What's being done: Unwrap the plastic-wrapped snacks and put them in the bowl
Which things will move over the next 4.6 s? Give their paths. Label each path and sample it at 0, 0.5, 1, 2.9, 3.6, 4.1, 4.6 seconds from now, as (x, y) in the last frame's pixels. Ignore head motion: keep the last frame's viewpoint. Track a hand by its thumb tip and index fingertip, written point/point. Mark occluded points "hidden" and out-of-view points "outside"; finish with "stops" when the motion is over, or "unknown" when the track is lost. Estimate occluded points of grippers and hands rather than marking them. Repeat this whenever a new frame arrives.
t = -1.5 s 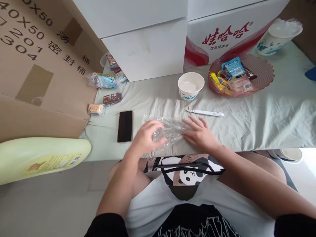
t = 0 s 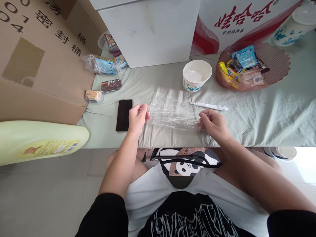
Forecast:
clear plastic wrap sheet: (174, 113) (178, 108) (180, 110) (182, 118) (183, 113) (181, 114) (179, 109)
left hand: (149, 104)/(148, 109) (154, 101)/(152, 98) (157, 108)/(158, 94) (166, 106)/(169, 111) (176, 115)/(175, 114) (165, 103)/(164, 111) (170, 108)/(165, 101)
right hand: (197, 113)/(199, 116) (200, 113)/(211, 97) (203, 117)/(202, 106) (197, 105)/(194, 100) (189, 108)/(191, 106) (196, 106)/(195, 110) (185, 111)/(190, 109)

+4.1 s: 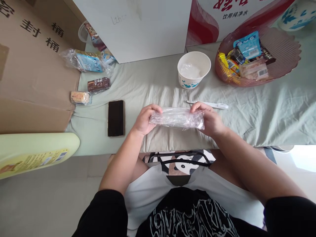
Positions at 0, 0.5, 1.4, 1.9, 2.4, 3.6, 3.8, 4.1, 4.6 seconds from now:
clear plastic wrap sheet: (177, 118) (175, 111) (181, 115) (195, 50) hidden hidden hidden hidden hidden
brown cocoa snack packets: (99, 84) (99, 84) (99, 84) (99, 84) (99, 84) (99, 84) (99, 84) (96, 89) (167, 96)
clear plastic wrap sheet: (99, 84) (99, 84) (99, 84) (99, 84) (99, 84) (99, 84) (99, 84) (96, 89) (168, 96)
black smartphone: (116, 118) (116, 118) (116, 118) (116, 118) (116, 118) (116, 118) (123, 119) (121, 121) (115, 119)
left hand: (158, 107)/(158, 114) (165, 110)/(159, 102) (181, 120)/(176, 108) (185, 53)/(186, 50) (191, 76)/(194, 76) (135, 101)/(121, 110) (93, 92)/(96, 111) (71, 95)/(87, 111) (121, 94)/(120, 110)
right hand: (194, 109)/(193, 112) (182, 114)/(187, 110) (180, 121)/(178, 113) (203, 93)/(203, 94) (214, 88)/(210, 94) (175, 113)/(177, 111) (128, 106)/(126, 104) (104, 96)/(95, 90) (166, 99)/(166, 92)

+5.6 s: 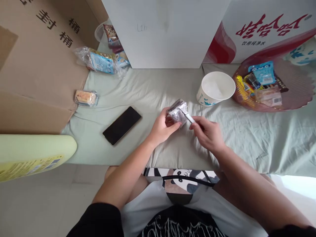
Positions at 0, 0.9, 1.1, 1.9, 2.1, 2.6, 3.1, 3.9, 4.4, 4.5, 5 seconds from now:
brown cocoa snack packets: (177, 112) (182, 119) (182, 122) (182, 119) (199, 117) (200, 118) (200, 118) (197, 130) (241, 108) (268, 91) (274, 90)
clear plastic wrap sheet: (177, 112) (182, 120) (183, 121) (175, 118) (188, 111) (184, 114) (186, 121) (191, 131) (167, 126) (170, 125) (178, 129)
white utility knife: (188, 116) (245, 125) stops
left hand: (183, 123)/(175, 111) (174, 118)/(173, 121) (178, 124)/(177, 121) (153, 107)/(149, 110) (151, 107)/(149, 104) (175, 123)/(174, 123) (187, 133)/(182, 138) (165, 126)/(159, 138) (131, 112)/(131, 129) (138, 114)/(135, 129) (152, 120)/(147, 135)
right hand: (191, 123)/(188, 122) (189, 130)/(186, 117) (187, 130)/(186, 117) (209, 122)/(204, 124) (228, 121)/(223, 111) (210, 140)/(205, 141) (199, 136)/(191, 134) (204, 129)/(194, 124) (245, 105)/(241, 100) (279, 82)/(272, 81) (225, 129)/(238, 107)

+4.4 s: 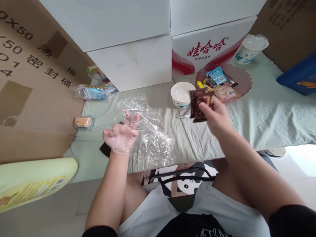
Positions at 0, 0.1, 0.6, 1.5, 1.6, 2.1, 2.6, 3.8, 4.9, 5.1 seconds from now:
brown cocoa snack packets: (201, 105) (216, 90) (224, 87) stops
clear plastic wrap sheet: (146, 130) (148, 129) (153, 131) (157, 119) (157, 115) (162, 128) (168, 126) (170, 126) (179, 133) (180, 130)
left hand: (113, 125)/(119, 139) (119, 125)/(122, 138) (130, 127)/(131, 141) (136, 113)/(143, 126) (137, 116)/(144, 129) (131, 133)/(128, 134) (152, 138)/(151, 141) (144, 121)/(144, 123) (152, 133)/(150, 136) (153, 132)/(150, 130)
right hand: (195, 103)/(196, 100) (213, 84)/(213, 83) (193, 124)/(195, 105) (173, 146)/(174, 126) (172, 137)/(172, 129) (185, 142)/(184, 143) (192, 135)/(197, 138) (193, 123)/(196, 119) (203, 126)/(209, 118) (202, 127)/(206, 117)

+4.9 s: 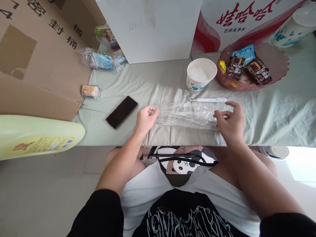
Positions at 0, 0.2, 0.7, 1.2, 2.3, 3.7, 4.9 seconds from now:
clear plastic wrap sheet: (187, 115) (188, 112) (181, 108) (184, 116) (186, 114) (186, 107) (179, 120)
left hand: (158, 110)/(155, 113) (159, 111)/(156, 108) (162, 110)/(160, 105) (164, 112)/(162, 110) (175, 114)/(175, 115) (178, 110)/(177, 114) (176, 116)/(172, 117)
right hand: (214, 111)/(222, 104) (213, 111)/(221, 101) (197, 117)/(190, 108) (195, 121)/(191, 121) (196, 117)/(199, 108) (201, 121)/(196, 106) (190, 119)/(187, 118)

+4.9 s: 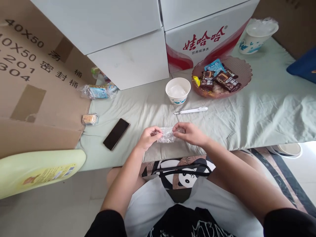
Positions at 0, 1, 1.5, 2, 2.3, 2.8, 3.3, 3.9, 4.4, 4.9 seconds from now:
clear plastic wrap sheet: (167, 134) (175, 104) (179, 89) stops
plastic-wrapped blue and yellow snack bundle: (98, 92) (98, 92) (98, 92) (98, 92) (94, 96) (147, 122) (161, 125) (160, 123) (160, 123) (161, 126)
left hand: (162, 132)/(160, 133) (177, 95)/(184, 95) (154, 123)/(154, 127) (109, 116)/(109, 128) (106, 118)/(104, 129) (137, 118)/(141, 114) (156, 116)/(155, 114) (167, 135)/(164, 124) (165, 130)/(163, 127) (158, 123)/(154, 116)
right hand: (174, 133)/(173, 132) (193, 104)/(191, 106) (184, 120)/(186, 118) (103, 101)/(97, 97) (101, 101)/(97, 95) (142, 129)/(148, 118) (166, 141)/(162, 133) (159, 128)/(166, 123) (163, 132)/(163, 126) (168, 113)/(170, 110)

